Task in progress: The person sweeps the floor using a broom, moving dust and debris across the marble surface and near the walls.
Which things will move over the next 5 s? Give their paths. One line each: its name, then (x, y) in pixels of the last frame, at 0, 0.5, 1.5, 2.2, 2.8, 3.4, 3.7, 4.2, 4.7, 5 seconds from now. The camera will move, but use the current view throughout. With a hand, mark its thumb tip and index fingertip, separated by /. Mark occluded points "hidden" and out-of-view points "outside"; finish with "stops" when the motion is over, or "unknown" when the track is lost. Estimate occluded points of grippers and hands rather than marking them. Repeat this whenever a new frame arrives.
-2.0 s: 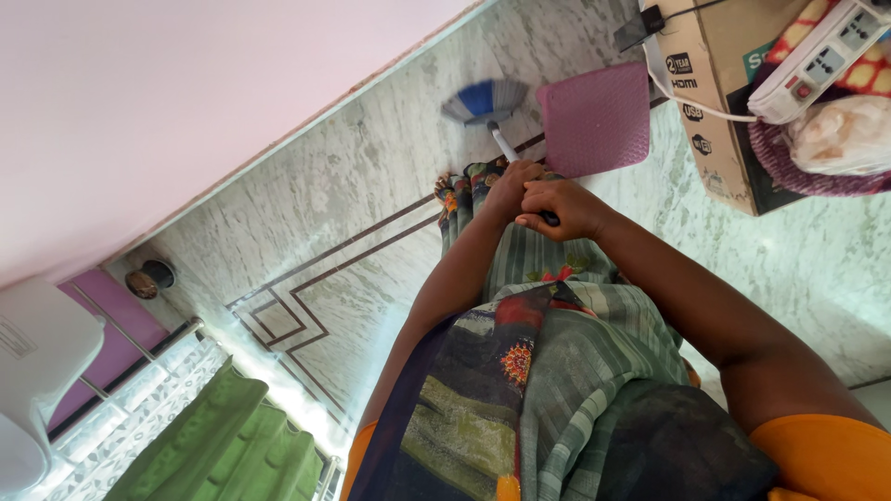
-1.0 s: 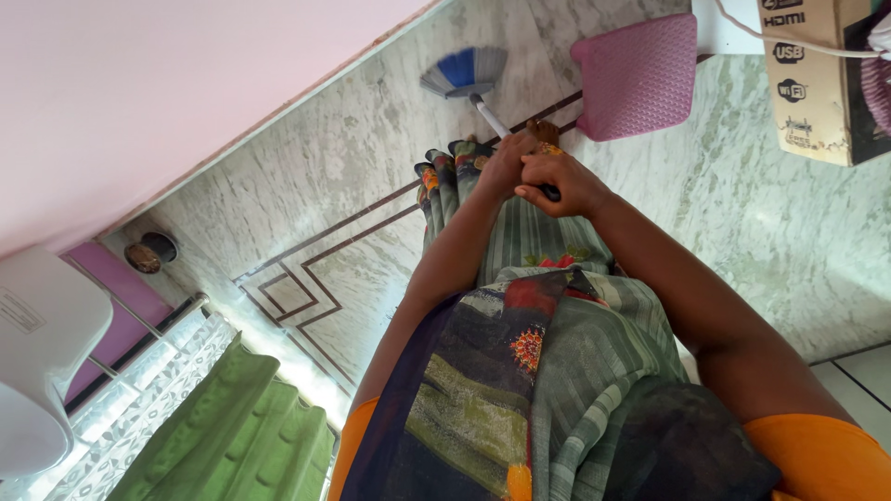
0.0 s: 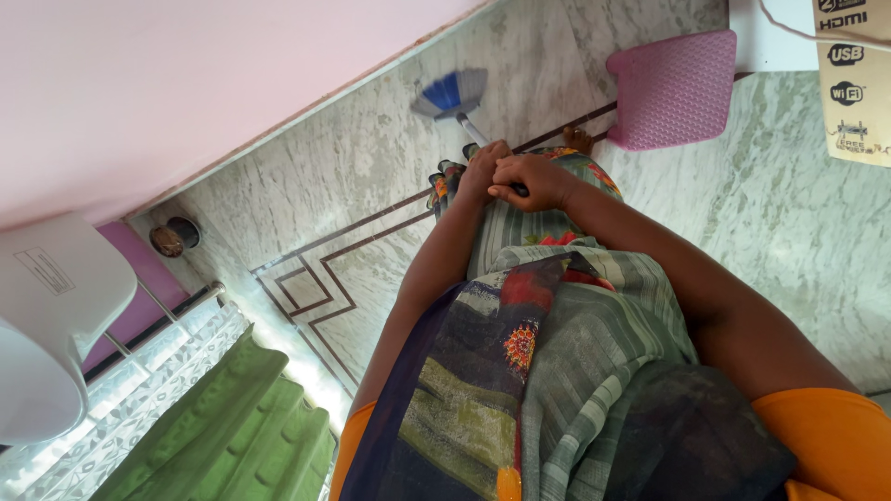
blue and grey broom: (462, 118) (531, 95) (638, 56) (627, 48) (637, 43) (629, 44) (628, 48) (620, 55) (648, 52) (677, 91)
left hand: (511, 169)/(506, 161) (592, 164)/(590, 153) (640, 135)/(646, 117) (647, 105)/(653, 73) (663, 98)/(660, 69) (655, 112)/(658, 84) (660, 108)/(661, 80) (647, 107)/(647, 72) (671, 139)/(671, 122) (702, 170)/(701, 160)
right hand: (492, 195)/(507, 194) (584, 195)/(615, 194) (655, 153)/(673, 155) (664, 93)/(668, 98) (668, 86)/(677, 94) (668, 103)/(678, 111) (668, 100)/(679, 106) (654, 101)/(676, 106) (688, 159)/(699, 161) (729, 195)/(752, 200)

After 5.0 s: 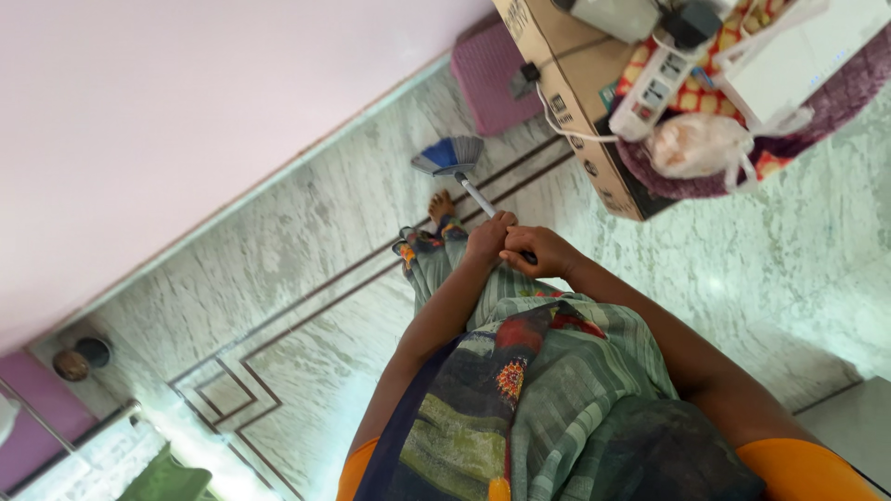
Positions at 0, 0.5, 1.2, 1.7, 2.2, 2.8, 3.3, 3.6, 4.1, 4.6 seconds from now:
blue and grey broom: (461, 177) (540, 186) (572, 239) (561, 234) (511, 280) (475, 266) (454, 330) (441, 364) (399, 331) (401, 375)
left hand: (514, 234)/(512, 226) (578, 267)/(580, 257) (597, 295)/(599, 283) (596, 293)/(594, 287) (551, 309)/(550, 298) (519, 323)/(516, 316) (498, 355)/(495, 341) (483, 367)/(484, 357) (458, 358)/(455, 347) (459, 375)/(458, 364)
right hand: (502, 258)/(524, 259) (581, 304)/(601, 309) (596, 313)/(609, 318) (598, 336)/(613, 339) (541, 342)/(553, 344) (499, 388)/(511, 381) (472, 413)/(483, 406) (454, 433)/(466, 425) (432, 432)/(447, 422) (426, 445)/(438, 437)

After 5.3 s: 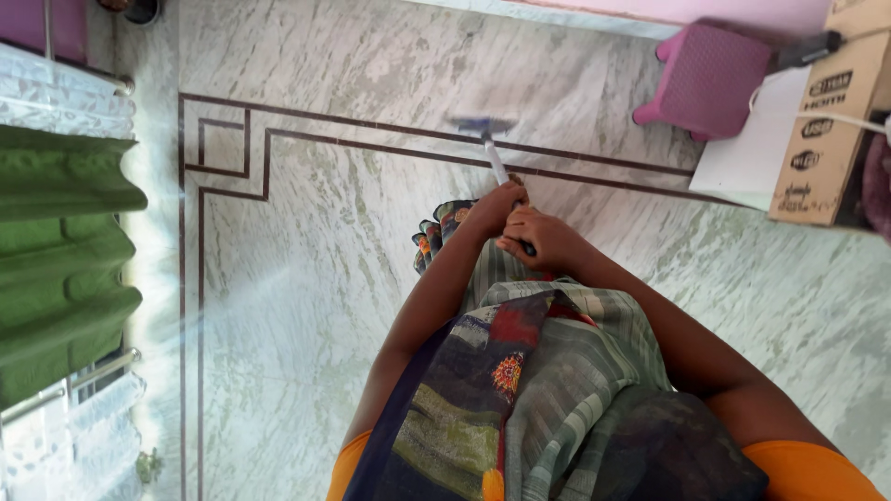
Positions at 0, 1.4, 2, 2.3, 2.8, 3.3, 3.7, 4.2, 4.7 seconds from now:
blue and grey broom: (487, 139) (438, 119) (421, 151) (426, 191) (395, 216) (407, 255) (456, 293) (441, 324) (462, 351)
left hand: (523, 212)/(524, 203) (493, 196)/(492, 179) (472, 217)/(471, 209) (484, 249)/(481, 234) (470, 263)/(469, 261) (481, 285)/(478, 276) (519, 309)/(512, 297) (523, 323)/(519, 319) (529, 340)/(519, 332)
right hand: (499, 245)/(512, 243) (471, 215)/(493, 214) (456, 243)/(474, 235) (462, 274)/(480, 264) (460, 322)/(478, 310) (471, 336)/(485, 322) (514, 362)/(530, 345) (539, 402)/(550, 386) (532, 410)/(542, 392)

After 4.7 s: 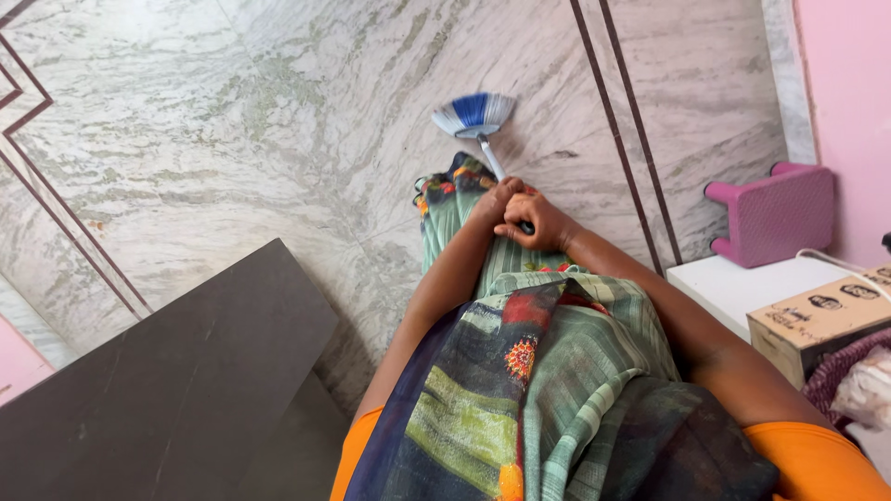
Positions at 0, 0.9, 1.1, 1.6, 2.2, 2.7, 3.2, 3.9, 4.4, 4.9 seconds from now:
blue and grey broom: (483, 139) (404, 137) (407, 165) (374, 196) (362, 217) (340, 257) (315, 269) (286, 311) (285, 338) (346, 324)
left hand: (522, 204)/(523, 191) (465, 203)/(463, 195) (469, 233)/(465, 224) (455, 266)/(449, 253) (426, 257)/(427, 250) (432, 296)/(423, 284) (389, 299)/(385, 290) (380, 321)/(379, 315) (377, 313)/(361, 312) (406, 307)/(399, 303)
right hand: (499, 234)/(522, 231) (432, 244)/(444, 240) (433, 274)/(446, 268) (424, 322)/(439, 313) (391, 316)/(403, 307) (402, 357)/(415, 348) (363, 357)/(370, 348) (368, 399)/(378, 381) (357, 359)/(356, 351) (373, 349)/(380, 340)

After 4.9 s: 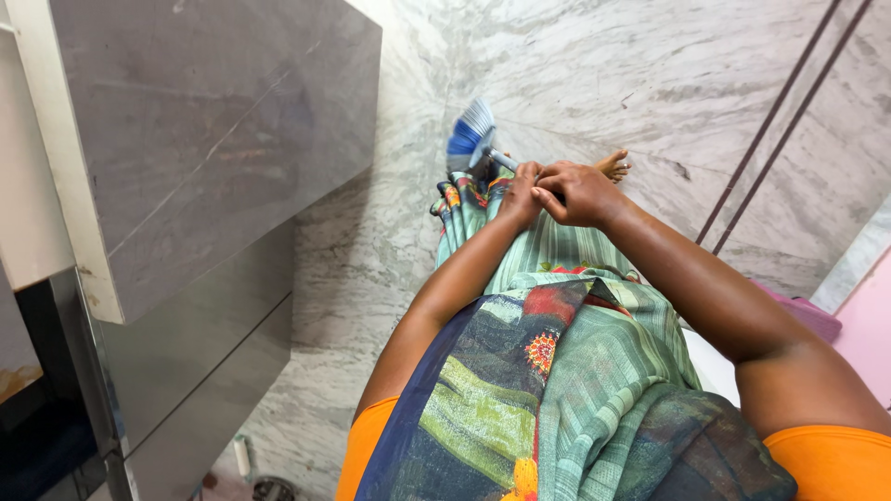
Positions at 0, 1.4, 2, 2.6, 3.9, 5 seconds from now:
blue and grey broom: (491, 153) (603, 200) (661, 128) (662, 191) (549, 188) (429, 226)
left hand: (552, 184)/(542, 175) (649, 243)/(645, 233) (682, 213)/(686, 200) (705, 240)/(700, 227) (638, 225)/(635, 218) (528, 233)/(522, 231)
right hand: (538, 196)/(539, 193) (656, 274)/(662, 275) (700, 254)/(703, 250) (714, 268)/(707, 269) (641, 298)/(636, 291) (511, 316)/(512, 305)

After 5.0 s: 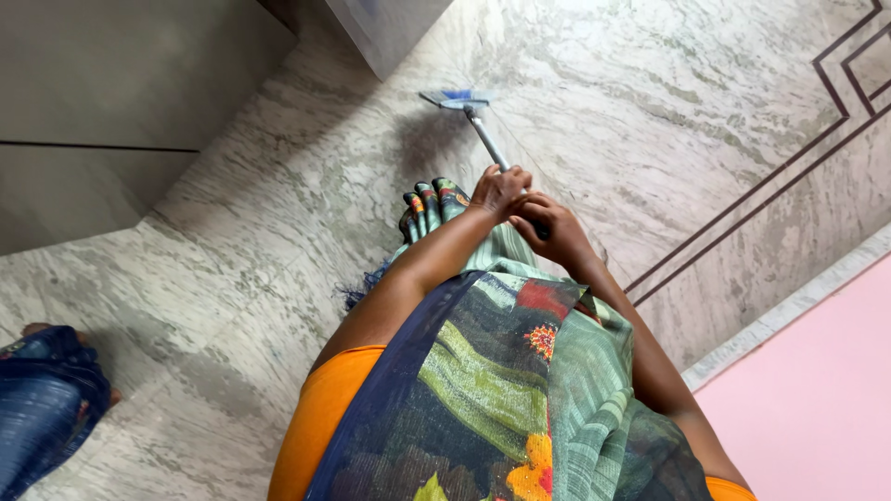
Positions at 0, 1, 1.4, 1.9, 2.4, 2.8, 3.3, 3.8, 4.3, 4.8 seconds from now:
blue and grey broom: (471, 114) (452, 125) (446, 72) (470, 138) (503, 85) (455, 57) (489, 147) (543, 177) (577, 186) (597, 218)
left hand: (532, 188)/(526, 185) (496, 200)/(496, 192) (482, 171)/(489, 154) (505, 205)/(508, 193) (555, 190)/(557, 175) (500, 155)/(503, 144) (537, 222)/(539, 207) (624, 234)/(612, 229) (600, 262)/(611, 248) (643, 273)/(634, 267)
right hand: (512, 221)/(514, 217) (479, 216)/(483, 215) (471, 191)/(475, 187) (496, 208)/(498, 207) (543, 206)/(547, 211) (496, 175)/(503, 170) (533, 222)/(539, 223) (629, 248)/(626, 260) (616, 267)/(618, 270) (650, 284)/(651, 289)

